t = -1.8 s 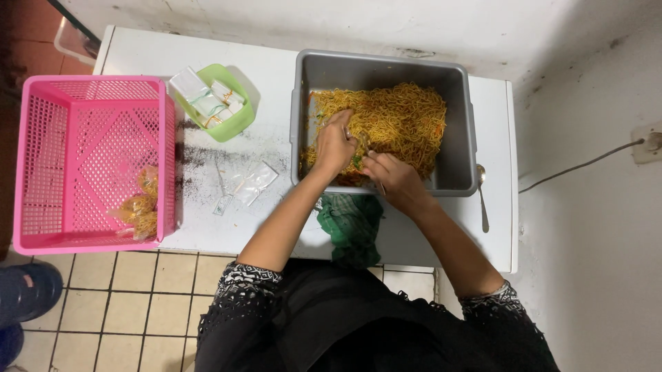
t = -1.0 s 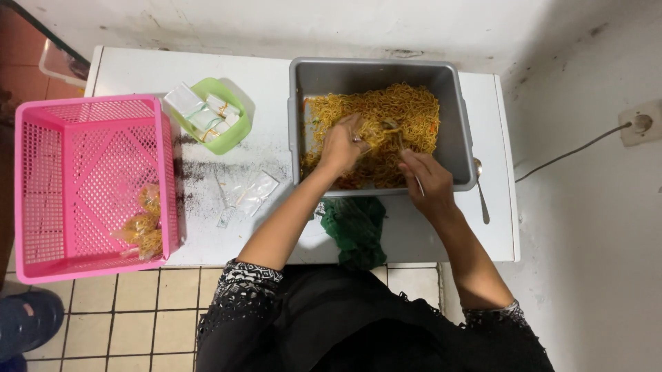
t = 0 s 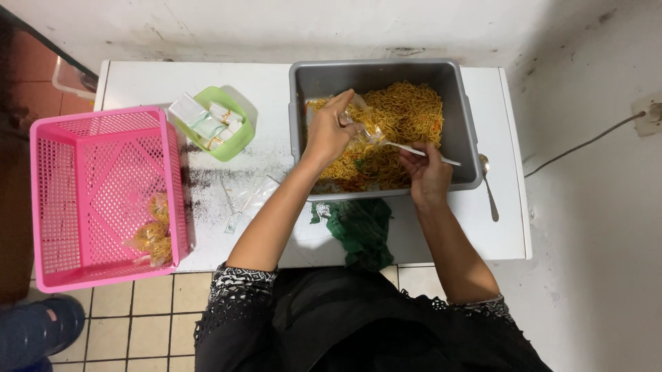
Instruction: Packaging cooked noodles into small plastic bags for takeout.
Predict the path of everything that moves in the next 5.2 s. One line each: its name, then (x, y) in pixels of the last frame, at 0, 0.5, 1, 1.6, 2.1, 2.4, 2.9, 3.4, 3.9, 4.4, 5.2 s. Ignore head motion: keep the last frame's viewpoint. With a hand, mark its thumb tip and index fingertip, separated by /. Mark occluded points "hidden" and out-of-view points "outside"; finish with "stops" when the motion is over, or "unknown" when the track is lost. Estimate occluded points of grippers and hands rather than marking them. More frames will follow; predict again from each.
metal spoon: (405, 148) (419, 124) (420, 139) (421, 143) (386, 154) (377, 168) (395, 150) (422, 126) (382, 135) (405, 146) (397, 178)
small clear plastic bag: (361, 120) (361, 128) (362, 119) (361, 122) (345, 111) (334, 111) (338, 115) (340, 127) (346, 125) (371, 130) (366, 134)
left hand: (356, 128)/(352, 89) (355, 136)/(355, 99) (352, 129)/(357, 92) (350, 132)/(356, 93) (342, 124)/(339, 87) (328, 124)/(327, 86) (330, 129)/(330, 92) (335, 140)/(334, 104) (359, 147)/(359, 118) (352, 136)/(367, 111) (354, 134)/(366, 108)
right hand: (432, 144)/(416, 146) (432, 132)/(419, 131) (449, 135)/(431, 136) (453, 135)/(435, 139) (394, 151)/(390, 148) (381, 164)/(384, 160) (406, 136)/(397, 145) (445, 117)/(428, 125) (388, 130)/(380, 130) (418, 142)/(406, 143) (379, 132)/(377, 118)

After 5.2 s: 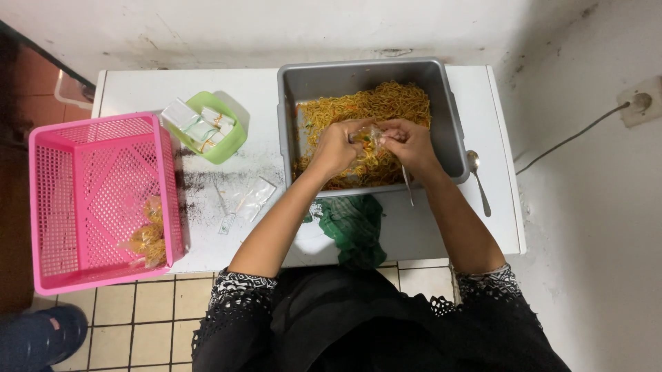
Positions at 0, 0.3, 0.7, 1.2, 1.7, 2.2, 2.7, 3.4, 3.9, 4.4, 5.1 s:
small clear plastic bag: (369, 143) (367, 147) (367, 144) (362, 142) (358, 128) (358, 130) (357, 134) (341, 149) (304, 143) (304, 155) (283, 190)
left hand: (358, 143)/(370, 117) (359, 139)/(360, 129) (366, 134)/(363, 128) (345, 128)/(343, 124) (356, 128)/(359, 113) (358, 139)/(357, 107) (346, 127)/(348, 111) (345, 138)/(345, 130) (314, 151)/(329, 145) (314, 178)/(311, 169) (279, 191)/(280, 184)
right hand: (383, 141)/(380, 127) (384, 134)/(382, 124) (380, 130)/(381, 116) (376, 128)/(371, 112) (363, 148)/(373, 137) (375, 115)/(377, 107) (368, 106)/(368, 100) (332, 139)/(308, 134) (338, 168)/(321, 151) (308, 179)/(307, 173) (280, 175)/(279, 172)

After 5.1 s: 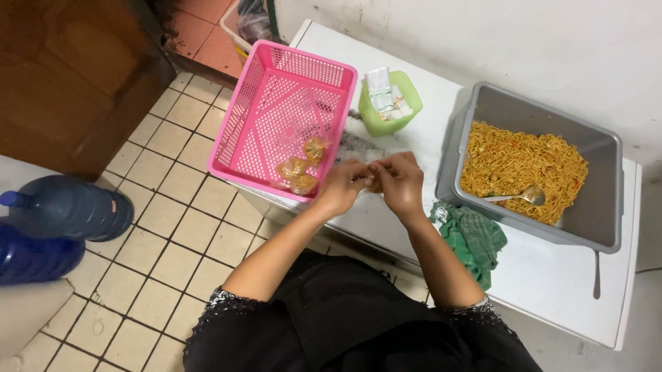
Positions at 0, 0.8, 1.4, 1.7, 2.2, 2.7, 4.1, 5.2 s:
small clear plastic bag: (372, 181) (369, 181) (373, 183) (372, 182) (367, 170) (371, 210) (307, 156) (298, 148)
small clear plastic bag: hidden hidden hidden hidden hidden hidden (401, 187) (388, 186)
left hand: (370, 180)/(371, 175) (371, 180)/(366, 174) (369, 181)/(357, 177) (370, 180)/(360, 177) (369, 183)/(360, 178) (378, 202)/(377, 193) (311, 164)/(312, 153) (379, 184)/(377, 183)
right hand: (376, 167)/(375, 164) (373, 180)/(376, 176) (373, 183)/(375, 179) (376, 183)/(377, 177) (375, 184)/(379, 184) (385, 205)/(384, 206) (416, 165)/(428, 155) (399, 191)/(405, 182)

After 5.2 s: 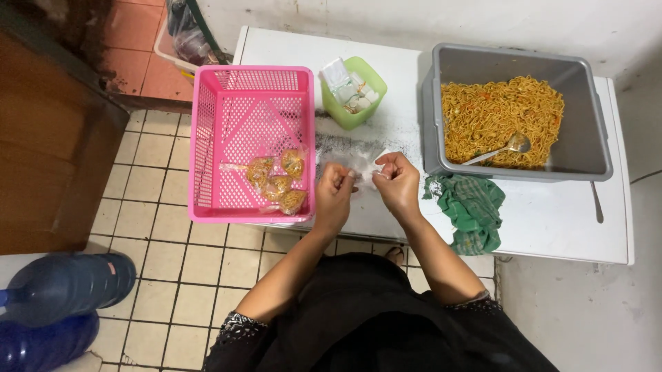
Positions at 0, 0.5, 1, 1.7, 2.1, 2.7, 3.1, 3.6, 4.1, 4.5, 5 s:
metal spoon: (499, 151) (499, 151) (499, 151) (455, 153) (482, 144) (491, 138) (444, 142) (466, 135) (462, 133) (471, 131) (548, 103)
small clear plastic bag: (364, 169) (363, 172) (379, 172) (399, 151) (398, 136) (401, 132) (398, 133) (396, 132) (392, 130) (385, 127) (428, 119)
left hand: (353, 174)/(350, 174) (357, 171)/(352, 161) (375, 181)/(367, 175) (391, 163)/(405, 142) (403, 150)/(402, 130) (403, 146)/(405, 122) (404, 148)/(405, 125) (403, 150)/(401, 128) (401, 149)/(399, 127) (394, 144)/(385, 115) (434, 131)/(427, 98)
right hand: (374, 175)/(378, 165) (379, 182)/(371, 154) (400, 182)/(390, 153) (468, 147)/(459, 143) (480, 139)/(483, 135) (478, 144)/(475, 137) (431, 151)/(426, 151) (448, 153)/(439, 144) (451, 135)/(450, 137) (470, 127)/(459, 133) (564, 98)/(546, 100)

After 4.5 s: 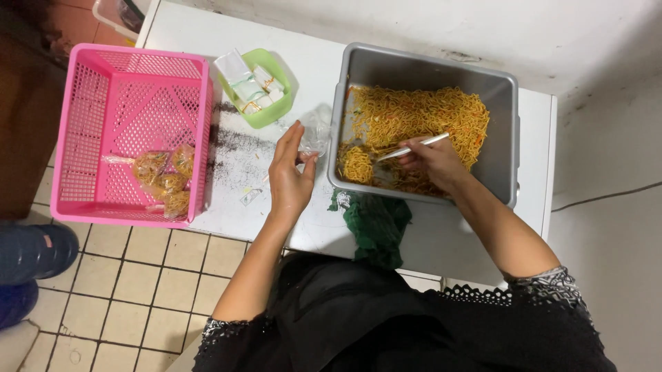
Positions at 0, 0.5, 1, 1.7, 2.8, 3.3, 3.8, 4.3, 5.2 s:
metal spoon: (405, 150) (477, 138) (432, 164) (430, 178) (496, 130) (477, 133) (487, 153) (451, 162) (441, 155)
small clear plastic bag: (316, 132) (369, 129) (386, 119) (414, 134) (378, 120) (383, 121) (376, 115) (369, 103) (360, 116)
left hand: (313, 158)/(302, 126) (363, 146)/(358, 110) (386, 138)/(387, 98) (408, 144)/(405, 111) (379, 131)/(372, 95) (381, 132)/(373, 95) (375, 127)/(369, 88) (366, 116)/(356, 75) (354, 128)/(349, 88)
right hand: (412, 142)/(403, 145) (499, 132)/(483, 130) (429, 160)/(424, 151) (420, 172)/(422, 163) (487, 131)/(487, 126) (477, 129)/(471, 131) (481, 149)/(480, 148) (439, 162)/(438, 160) (454, 140)/(445, 145)

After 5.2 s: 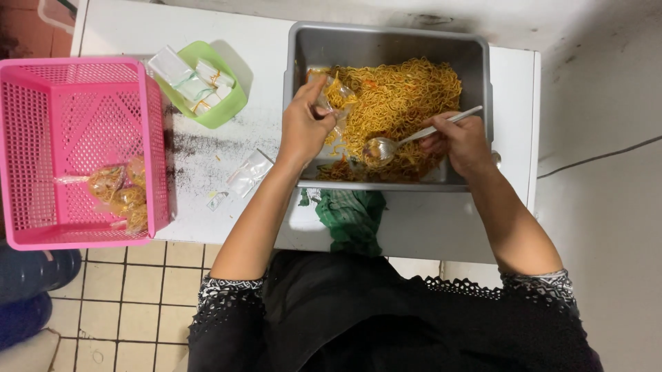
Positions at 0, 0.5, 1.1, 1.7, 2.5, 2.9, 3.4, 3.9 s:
metal spoon: (419, 134) (433, 137) (436, 180) stops
small clear plastic bag: (336, 101) (374, 118) (392, 144) (382, 136) (389, 134) (378, 122) (384, 116) (384, 110)
left hand: (332, 114)/(322, 73) (371, 135)/(369, 95) (379, 149)/(404, 129) (376, 122)/(369, 122) (388, 124)/(392, 109) (355, 99)/(356, 85) (380, 102)/(369, 96) (379, 100)/(361, 93)
right hand: (438, 118)/(429, 124) (425, 151)/(427, 142) (405, 126)/(396, 111) (398, 132)/(392, 113) (397, 102)/(396, 90) (393, 104)/(396, 101) (399, 86)/(403, 94) (391, 96)/(400, 99)

